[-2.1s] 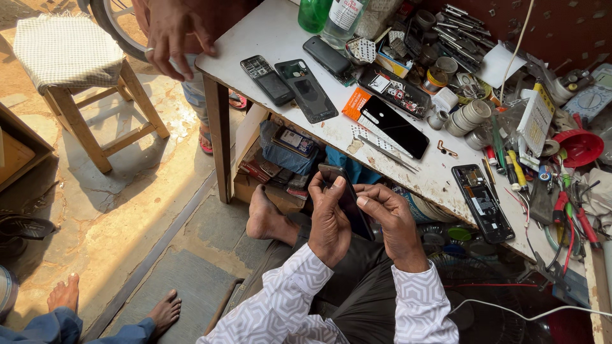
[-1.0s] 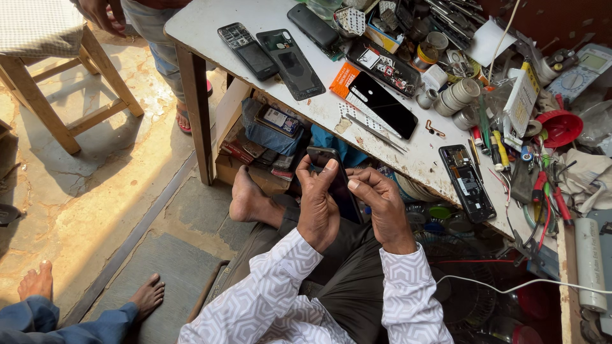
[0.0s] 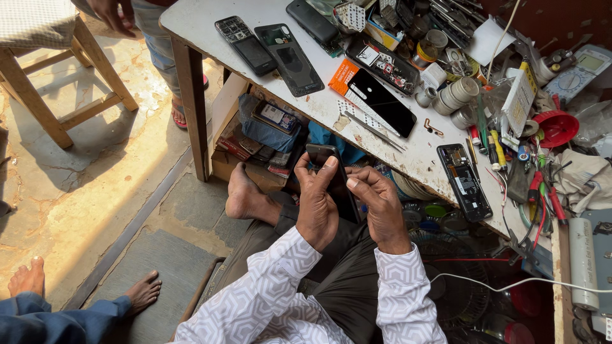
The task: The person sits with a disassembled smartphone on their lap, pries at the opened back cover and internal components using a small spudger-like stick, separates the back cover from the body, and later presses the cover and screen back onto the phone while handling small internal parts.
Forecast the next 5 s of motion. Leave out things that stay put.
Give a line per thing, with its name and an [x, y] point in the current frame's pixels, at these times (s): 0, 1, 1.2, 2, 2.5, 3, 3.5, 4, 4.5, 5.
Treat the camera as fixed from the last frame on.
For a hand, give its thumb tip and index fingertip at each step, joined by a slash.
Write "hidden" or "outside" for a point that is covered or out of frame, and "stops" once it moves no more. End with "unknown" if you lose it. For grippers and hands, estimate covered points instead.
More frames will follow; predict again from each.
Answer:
right hand: [352, 181]/[346, 184] [354, 178]/[350, 182] [355, 180]/[352, 186] [358, 179]/[352, 182] [357, 179]/[353, 184] [364, 178]/[359, 183] [363, 182]/[357, 183] [363, 183]/[355, 182] [361, 181]/[353, 181] [360, 183]/[358, 189]

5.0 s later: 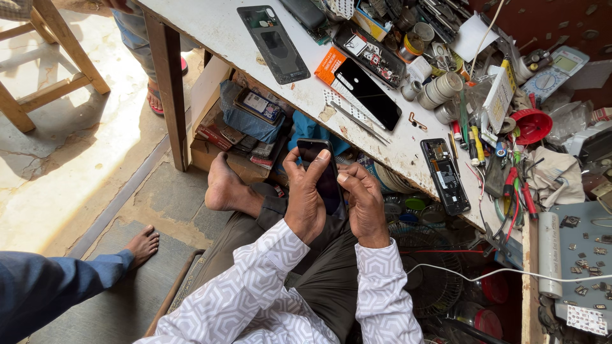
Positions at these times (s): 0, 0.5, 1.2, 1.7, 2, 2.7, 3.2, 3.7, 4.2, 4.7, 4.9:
black smartphone with its back cover removed: [320, 178] [322, 178] [325, 201] [328, 204] [327, 206] [323, 219] [323, 222] [324, 230] [325, 235] [322, 259] [320, 261]
left hand: [324, 156]/[302, 147] [321, 157]/[303, 146] [308, 184]/[335, 174] [304, 185]/[333, 187] [302, 187]/[331, 190] [302, 189]/[335, 193] [306, 195]/[335, 196] [309, 201]/[343, 206] [314, 206]/[347, 216] [319, 223]/[345, 237] [319, 227]/[343, 240]
right hand: [344, 176]/[343, 182] [344, 178]/[339, 181] [331, 208]/[336, 204] [322, 218]/[329, 205] [319, 217]/[328, 203] [414, 168]/[420, 163] [414, 164]/[417, 160] [419, 161]/[421, 162] [436, 186]/[420, 182] [344, 234]/[346, 229] [332, 235]/[331, 227]

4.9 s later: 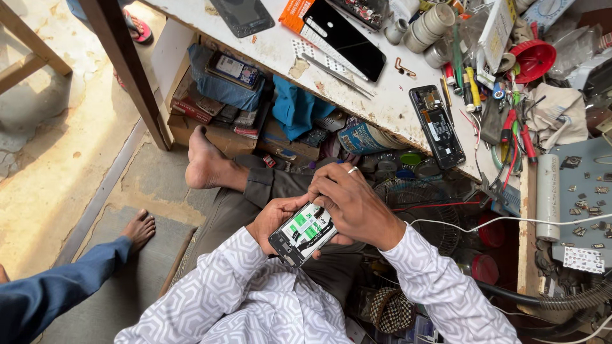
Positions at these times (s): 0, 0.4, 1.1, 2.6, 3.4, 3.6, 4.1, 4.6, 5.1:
black smartphone with its back cover removed: [308, 228] [308, 230] [308, 229] [312, 230] [313, 231] [313, 231] [313, 231] [313, 231] [317, 213]
left hand: [305, 194]/[331, 205] [307, 201]/[331, 204] [308, 200]/[332, 205] [311, 196]/[336, 208] [311, 199]/[335, 209] [314, 199]/[337, 210] [313, 207]/[335, 209] [316, 216]/[336, 210] [306, 188]/[328, 196]
right hand: [317, 201]/[314, 194] [314, 203]/[313, 196] [311, 204]/[314, 197] [316, 204]/[318, 197] [317, 205]/[320, 198] [318, 202]/[320, 197] [315, 205]/[320, 198] [317, 204]/[322, 199] [327, 201]/[355, 154]

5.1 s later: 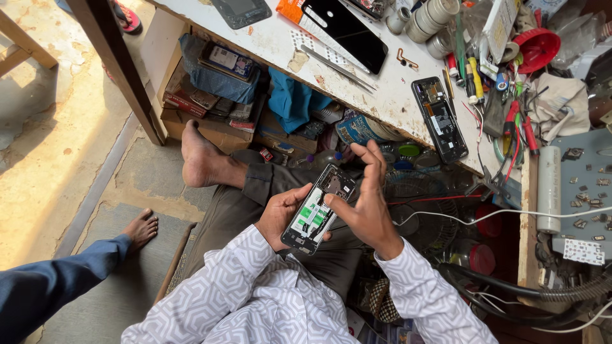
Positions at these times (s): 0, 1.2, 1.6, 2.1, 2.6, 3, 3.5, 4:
left hand: [306, 183]/[329, 192] [303, 183]/[326, 188] [296, 181]/[320, 187] [298, 186]/[322, 190] [300, 185]/[325, 190] [300, 191]/[323, 188] [299, 195]/[327, 189] [301, 190]/[325, 187]
right hand: [328, 197]/[356, 148] [313, 197]/[340, 150] [314, 194]/[330, 152] [311, 195]/[326, 157] [314, 197]/[330, 160] [313, 203]/[327, 163] stops

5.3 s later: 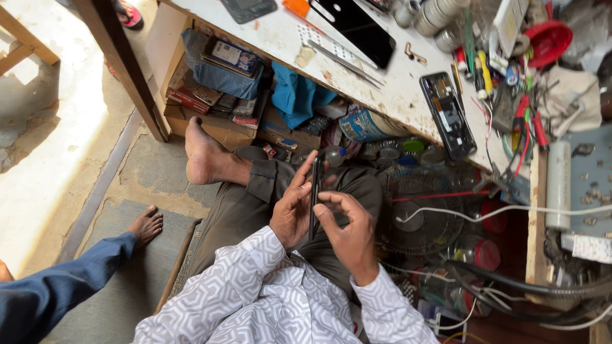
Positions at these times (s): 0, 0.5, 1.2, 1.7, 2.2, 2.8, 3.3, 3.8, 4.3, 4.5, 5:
left hand: [307, 186]/[314, 152] [320, 185]/[304, 147] [324, 186]/[303, 147] [325, 188]/[306, 149] [322, 187]/[305, 148] [325, 189]/[306, 146] [324, 189]/[306, 148] [325, 189]/[309, 146] [324, 190]/[308, 147] stops
right hand: [319, 208]/[324, 194] [337, 196]/[331, 194] [340, 194]/[335, 198] [340, 195]/[339, 201] [340, 197]/[336, 200] [339, 194]/[336, 199] [338, 195]/[335, 200] [338, 197]/[337, 201] [336, 198]/[337, 201] [334, 200]/[335, 203] [335, 198]/[332, 201]

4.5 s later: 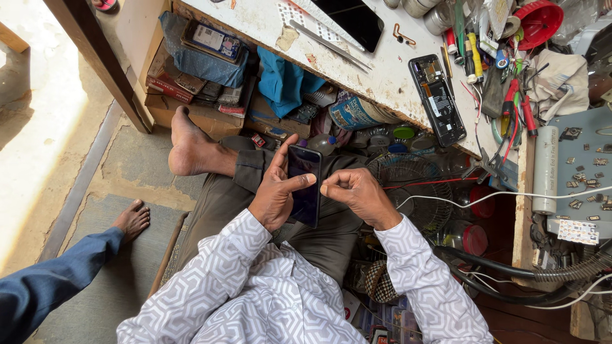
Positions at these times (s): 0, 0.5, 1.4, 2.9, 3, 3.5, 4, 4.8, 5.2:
black smartphone with its back cover removed: [304, 186] [306, 189] [307, 193] [307, 191] [308, 190] [308, 194] [307, 193] [301, 194] [287, 194]
left hand: [313, 181]/[296, 137] [308, 180]/[299, 138] [313, 185]/[299, 145] [313, 181]/[298, 143] [313, 179]/[298, 142] [304, 175]/[315, 146] [293, 171]/[314, 158] [282, 165]/[311, 173] [269, 162]/[311, 164]
right hand: [323, 189]/[324, 193] [324, 187]/[321, 190] [327, 191]/[325, 195] [333, 189]/[325, 189] [332, 190]/[325, 188] [309, 206]/[316, 189] [302, 209]/[312, 185] [296, 206]/[304, 180] [348, 72]/[353, 47]

